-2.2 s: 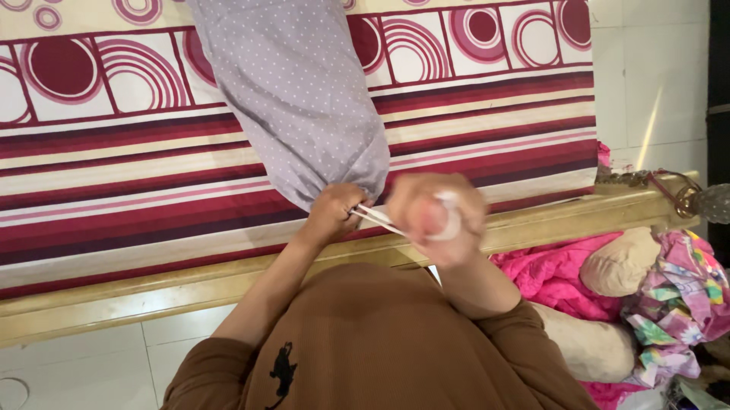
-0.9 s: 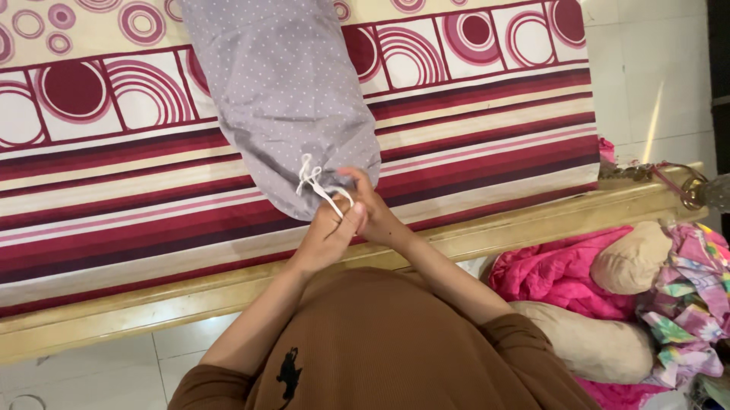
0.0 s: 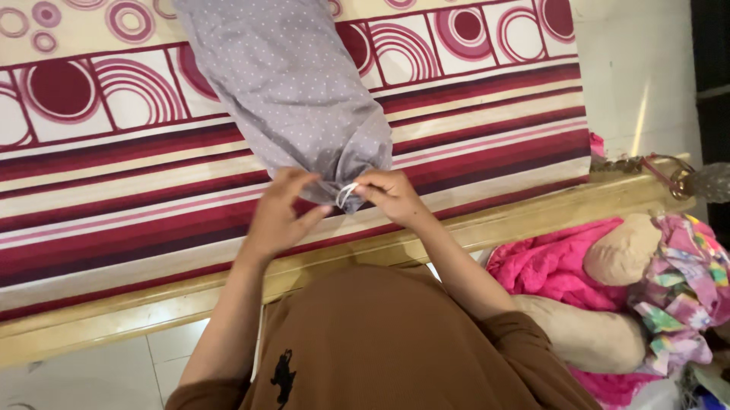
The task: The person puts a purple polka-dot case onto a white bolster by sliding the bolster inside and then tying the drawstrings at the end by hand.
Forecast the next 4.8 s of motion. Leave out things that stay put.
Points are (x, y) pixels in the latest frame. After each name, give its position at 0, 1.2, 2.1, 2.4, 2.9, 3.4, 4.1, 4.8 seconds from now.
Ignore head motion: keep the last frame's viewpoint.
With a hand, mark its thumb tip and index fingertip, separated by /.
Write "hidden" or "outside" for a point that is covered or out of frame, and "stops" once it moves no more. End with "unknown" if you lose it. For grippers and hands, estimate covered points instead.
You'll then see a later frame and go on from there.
left hand: (326, 212)/(314, 179) (332, 193)/(340, 208) (345, 214)/(342, 224) (337, 209)/(335, 218) (344, 215)/(339, 208) (353, 215)/(346, 207) (336, 208)/(337, 206) (319, 213)/(312, 208)
right hand: (360, 187)/(356, 185) (368, 202)/(364, 203) (351, 212)/(342, 206) (346, 206)/(341, 201) (350, 207)/(348, 207) (350, 203)/(348, 202) (344, 214)/(344, 218) (360, 216)/(364, 215)

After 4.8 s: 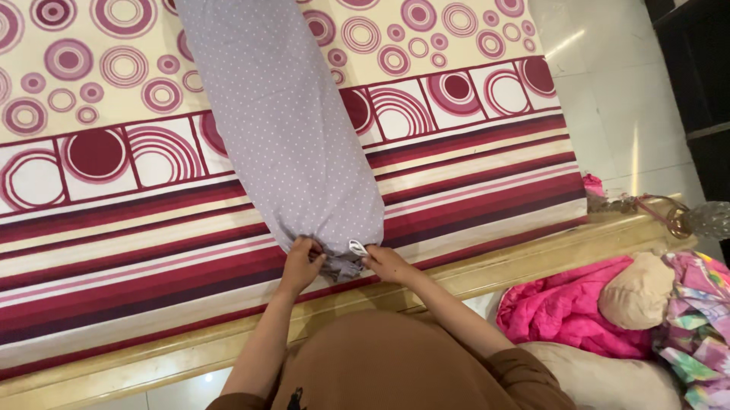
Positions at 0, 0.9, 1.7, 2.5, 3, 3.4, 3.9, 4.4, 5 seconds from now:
bolster in purple polka-dot case: (281, 112) (281, 110) (282, 109) (281, 110) (280, 107) (280, 108) (301, 118) (317, 111) (305, 132)
left hand: (324, 257)/(317, 252) (319, 253)/(315, 250) (319, 253)/(315, 251) (319, 255)/(316, 253) (318, 253)/(315, 251) (319, 254)/(315, 252) (286, 235)/(296, 238) (308, 217)/(306, 220) (302, 198)/(311, 200)
right hand: (364, 259)/(368, 258) (360, 263)/(370, 251) (359, 263)/(369, 251) (360, 263)/(370, 252) (360, 262)/(369, 251) (354, 249)/(378, 226) (427, 252)/(416, 213) (438, 231)/(470, 196) (411, 274)/(411, 274)

